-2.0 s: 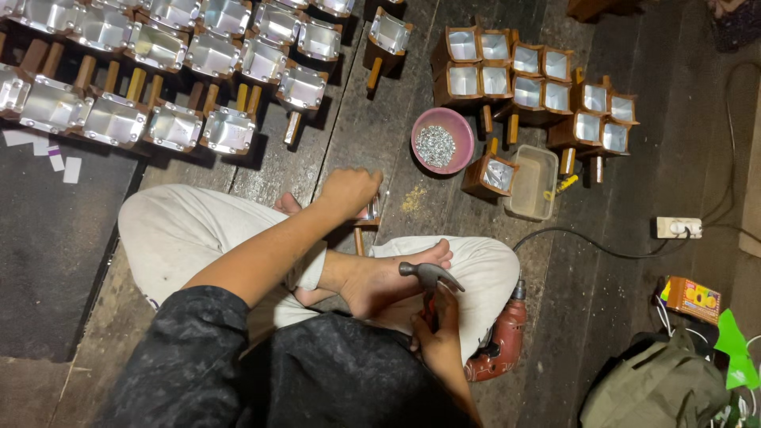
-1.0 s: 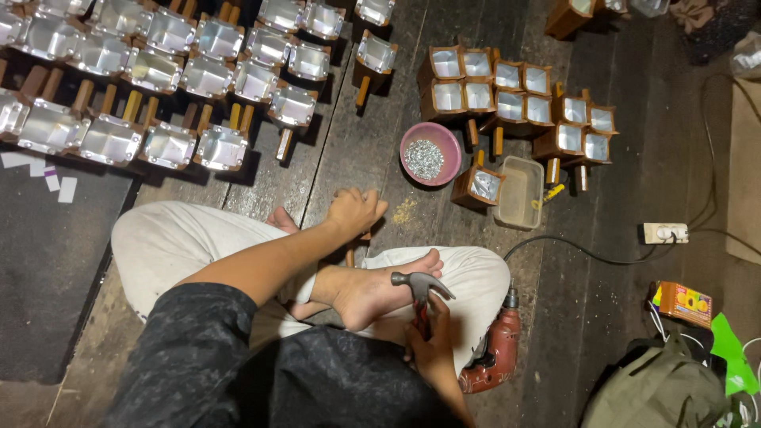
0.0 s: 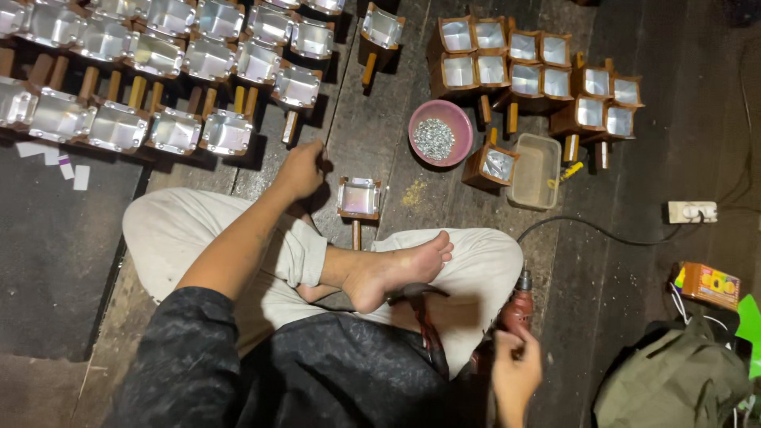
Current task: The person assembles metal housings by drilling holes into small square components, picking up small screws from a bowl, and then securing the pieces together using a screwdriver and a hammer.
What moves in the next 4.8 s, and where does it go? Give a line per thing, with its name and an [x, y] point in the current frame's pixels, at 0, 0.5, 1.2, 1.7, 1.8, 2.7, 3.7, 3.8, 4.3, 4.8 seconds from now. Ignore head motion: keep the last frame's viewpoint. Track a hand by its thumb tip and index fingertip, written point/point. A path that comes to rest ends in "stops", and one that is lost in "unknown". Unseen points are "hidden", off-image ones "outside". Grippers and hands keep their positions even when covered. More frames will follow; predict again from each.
red electric drill: [515, 319] [513, 323] [590, 276] [429, 186] [420, 179] [398, 176] [396, 172] [397, 173] [392, 172] [387, 172]
square wood and metal housing with handle: [358, 199] [358, 197] [362, 199] [367, 202] stops
left hand: [312, 168]/[318, 159] [339, 179]/[353, 165] [350, 186]/[352, 172] [351, 190]/[353, 177] [352, 191]/[353, 178] [356, 191]/[355, 180] [353, 190]/[350, 180] stops
right hand: [500, 339]/[511, 328] [506, 347]/[499, 347] [584, 335]/[646, 299] [456, 233]/[487, 176] [446, 227]/[476, 169] [426, 223]/[452, 166] [425, 203]/[442, 142] [426, 204]/[443, 142] [422, 208]/[437, 148] [416, 208]/[430, 147]

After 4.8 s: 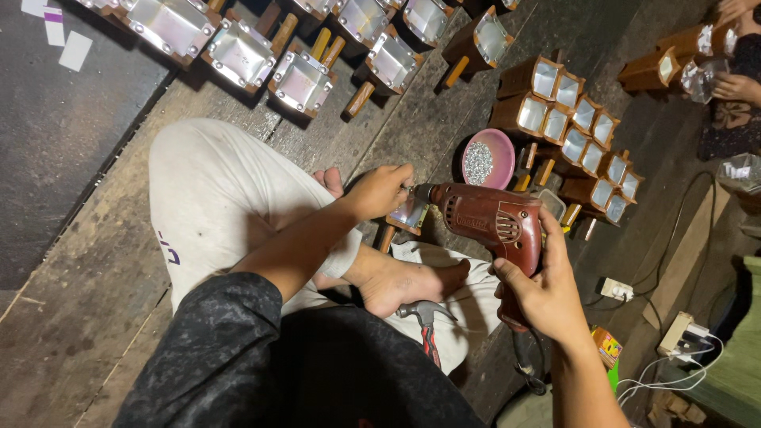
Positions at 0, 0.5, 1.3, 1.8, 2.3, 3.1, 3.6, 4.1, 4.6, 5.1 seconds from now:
red electric drill: [495, 222] [494, 224] [488, 222] [489, 221] [486, 220] [562, 338] [484, 363] [459, 357] [492, 347] [492, 347]
square wood and metal housing with handle: [408, 213] [407, 213] [409, 212] [409, 213] [410, 211] [393, 207] [383, 200] [394, 203] [400, 206] [403, 209]
left hand: [403, 193]/[403, 185] [404, 194]/[403, 185] [404, 193]/[404, 187] [404, 194]/[402, 187] [405, 194]/[402, 187] [390, 198]/[388, 185] [381, 175]/[381, 166] [389, 179]/[393, 169] [392, 189]/[397, 177] [397, 195]/[401, 185]
right hand: [501, 262]/[533, 209] [501, 262]/[533, 209] [496, 260]/[521, 203] [501, 259]/[526, 205] [492, 257]/[519, 200] [548, 370]/[578, 359] [483, 384]/[476, 372] [452, 369]/[441, 377] [501, 208]/[510, 197] [466, 163]/[466, 154]

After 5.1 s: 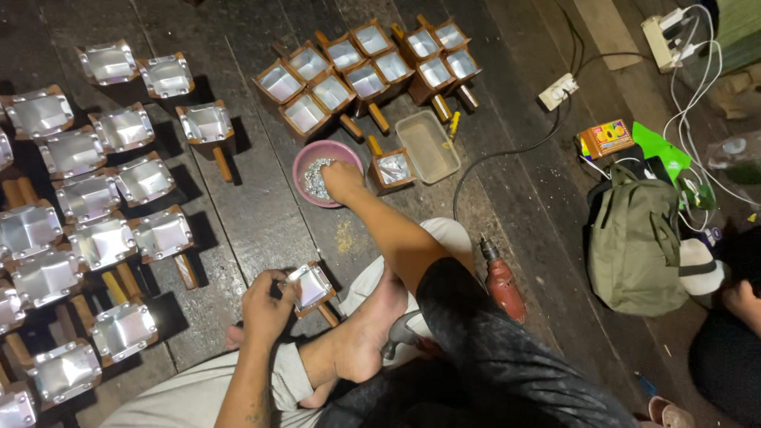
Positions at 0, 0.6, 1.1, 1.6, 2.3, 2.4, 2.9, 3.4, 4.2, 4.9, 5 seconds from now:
claw hammer with red and black handle: [417, 340] [417, 340] [417, 340] [417, 340] [417, 340] [417, 340] [417, 340] [438, 344] [329, 288] stops
small silver screw: hidden hidden [319, 207] [295, 270] [294, 269] [296, 268] hidden hidden hidden hidden hidden
right hand: [331, 182]/[326, 175] [331, 174]/[330, 174] [323, 214]/[321, 207] [298, 267]/[294, 263] [297, 270]/[294, 264] [297, 271]/[294, 257] [328, 263]/[334, 257] [438, 357]/[436, 343] [328, 309]/[320, 274] [330, 297]/[344, 290] [333, 302]/[344, 299]

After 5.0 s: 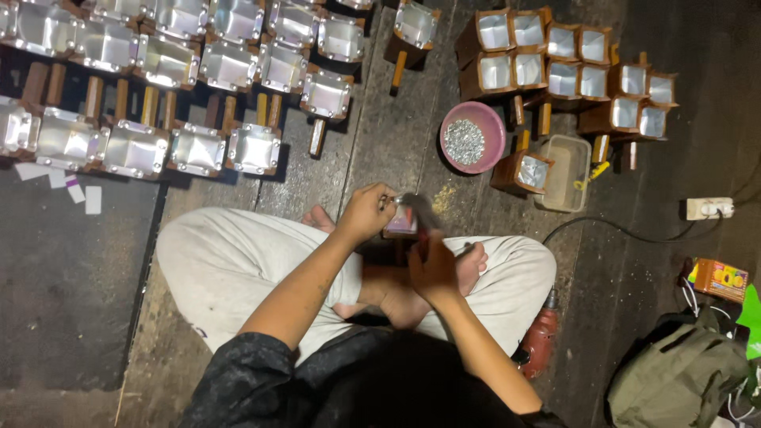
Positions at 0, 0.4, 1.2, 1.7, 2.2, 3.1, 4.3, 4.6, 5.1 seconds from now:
claw hammer with red and black handle: [423, 233] [428, 231] [427, 235] [427, 234] [448, 236] [498, 281] [459, 337] stops
left hand: [394, 205]/[394, 196] [392, 204]/[393, 195] [394, 205]/[395, 195] [395, 206]/[395, 197] [395, 206]/[396, 196] [400, 206]/[409, 191] [403, 198]/[411, 188] [403, 194]/[410, 191] [411, 211]/[423, 207]
right hand: [416, 246]/[424, 250] [411, 247]/[432, 251] [410, 249]/[430, 249] [417, 248]/[435, 250] [439, 257]/[449, 251] [488, 296]/[508, 259] [455, 354]/[462, 319] [457, 355]/[463, 321] [464, 361]/[467, 337]

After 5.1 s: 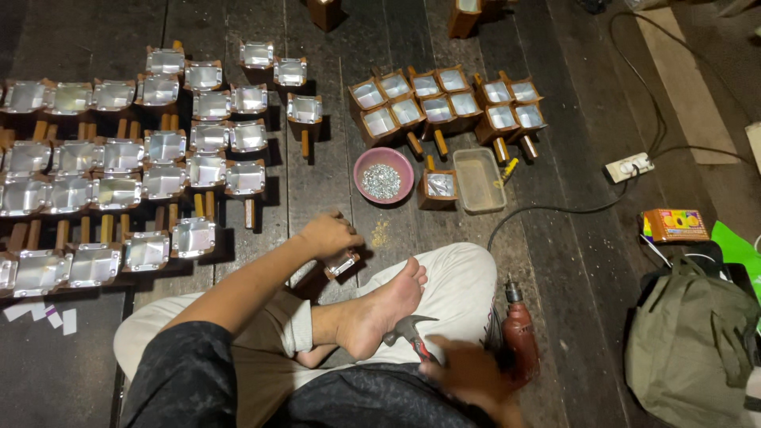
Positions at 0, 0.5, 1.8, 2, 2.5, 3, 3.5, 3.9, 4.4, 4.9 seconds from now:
small flat metal strip: hidden hidden hidden hidden hidden [437, 185] [416, 189] [340, 239] [326, 244] [332, 245]
left hand: [346, 250]/[357, 244] [337, 257]/[329, 232] [333, 264]/[326, 243] [331, 265]/[328, 245] [326, 263]/[325, 243] [325, 252]/[328, 244] [324, 246]/[324, 245] [326, 246]/[326, 244] [323, 254]/[322, 235] [326, 253]/[328, 237]
right hand: [421, 368]/[423, 347] [449, 247]/[456, 234] [450, 180]/[450, 177] [448, 176]/[446, 172] [447, 181]/[450, 177] [444, 180]/[447, 179] [421, 193]/[417, 188] [349, 239]/[343, 232] [337, 244]/[335, 240] [341, 248]/[338, 241]

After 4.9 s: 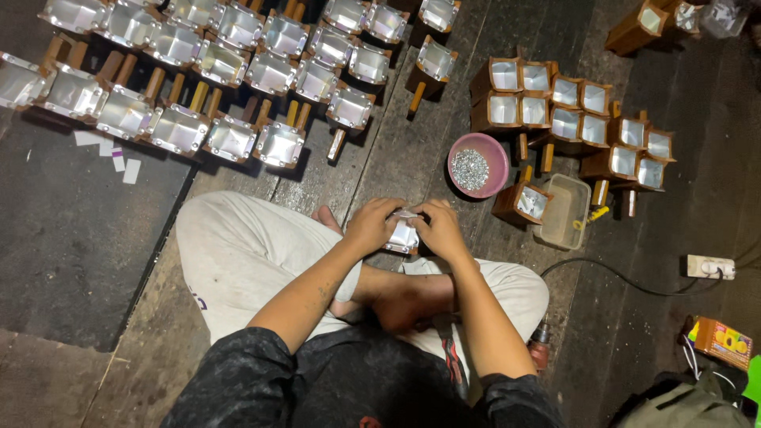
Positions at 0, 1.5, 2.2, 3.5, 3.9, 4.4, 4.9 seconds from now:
left hand: [396, 219]/[405, 204] [402, 214]/[408, 204] [403, 213]/[411, 210] [406, 212]/[415, 205] [407, 212]/[416, 202] [411, 222]/[419, 203] [409, 221]/[416, 208]
right hand: [411, 220]/[412, 213] [411, 219]/[414, 216] [412, 220]/[413, 216] [416, 218]/[412, 212] [414, 216]/[417, 211] [414, 216]/[415, 211] [555, 280]/[565, 279]

